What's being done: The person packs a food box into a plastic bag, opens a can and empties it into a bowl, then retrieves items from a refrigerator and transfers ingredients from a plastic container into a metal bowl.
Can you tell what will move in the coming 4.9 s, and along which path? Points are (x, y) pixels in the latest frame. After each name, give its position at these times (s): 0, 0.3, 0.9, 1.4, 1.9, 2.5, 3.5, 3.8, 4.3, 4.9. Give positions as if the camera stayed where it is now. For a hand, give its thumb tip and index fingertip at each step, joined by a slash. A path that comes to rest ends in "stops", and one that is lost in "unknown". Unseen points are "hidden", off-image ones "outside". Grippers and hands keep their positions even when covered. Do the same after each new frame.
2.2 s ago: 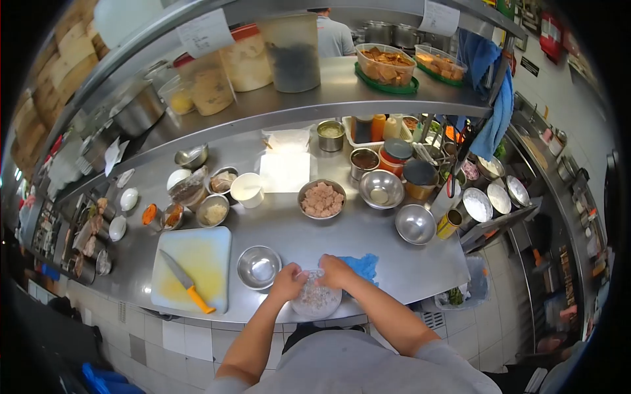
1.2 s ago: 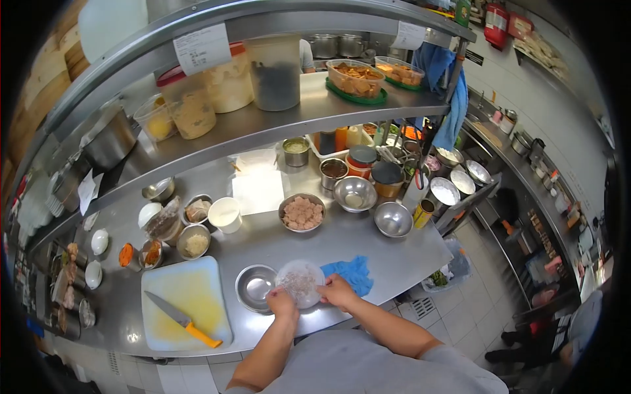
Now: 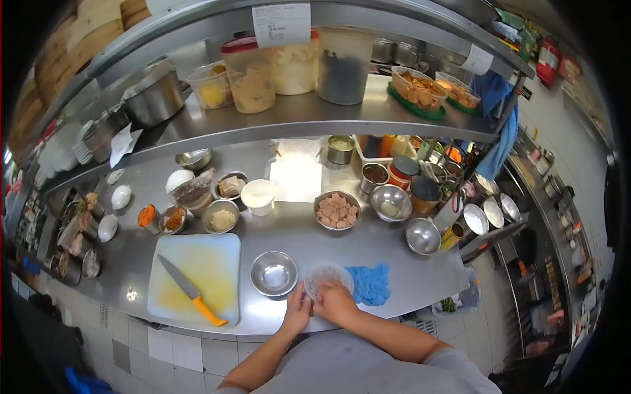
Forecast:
round clear plastic container of minced meat: (328, 286) (325, 297) (323, 300) (326, 299) (325, 295) (326, 291) (333, 289) stops
round clear plastic lid: (328, 282) (325, 294) (323, 297) (328, 298) (326, 293) (326, 289) (389, 267) stops
left hand: (308, 296)/(300, 279) (326, 320)/(305, 286) (332, 314)/(304, 284) (335, 314)/(308, 281) (338, 313)/(302, 281) (342, 303)/(312, 279) (345, 300)/(331, 273) (342, 301)/(335, 273) (341, 294)/(340, 274) (307, 271)/(304, 263)
right hand: (316, 301)/(322, 297) (308, 301)/(313, 296) (306, 286)/(310, 273) (324, 278)/(339, 276) (336, 273)/(344, 275) (345, 291)/(350, 285) (388, 285)/(391, 282) stops

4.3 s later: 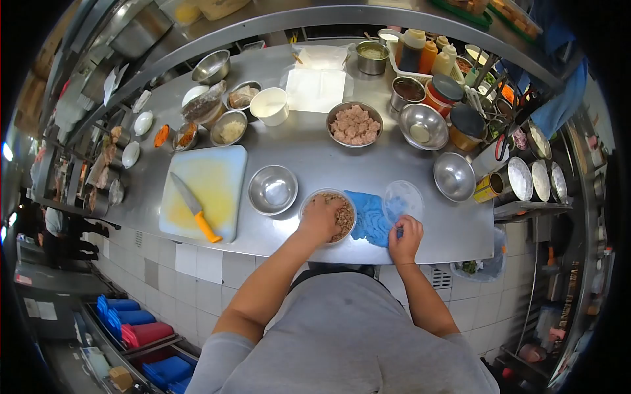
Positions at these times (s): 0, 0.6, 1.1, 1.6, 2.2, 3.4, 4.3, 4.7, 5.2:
round clear plastic container of minced meat: (328, 217) (328, 217) (328, 217) (328, 217) (328, 217) (319, 220) (268, 245) (267, 245) (282, 239)
round clear plastic lid: (403, 202) (402, 203) (402, 203) (403, 202) (402, 202) (320, 218) (267, 243) (267, 243) (282, 237)
blue cleaning cloth: (370, 217) (370, 217) (370, 217) (370, 217) (370, 217) (370, 217) (346, 166) (318, 191) (401, 226)
left hand: (336, 226)/(339, 201) (298, 193)/(297, 183) (268, 183)/(269, 172) (274, 191)/(273, 186) (313, 210)/(315, 206) (297, 204)/(297, 196) (244, 243)/(246, 247) (256, 256)/(252, 250) (274, 251)/(272, 248)
right hand: (396, 226)/(399, 222) (395, 226)/(399, 222) (395, 225)/(398, 222) (395, 226)/(399, 222) (395, 226)/(398, 222) (323, 202)/(328, 185) (337, 179)/(335, 167) (310, 209)/(304, 196) (385, 237)/(383, 226)

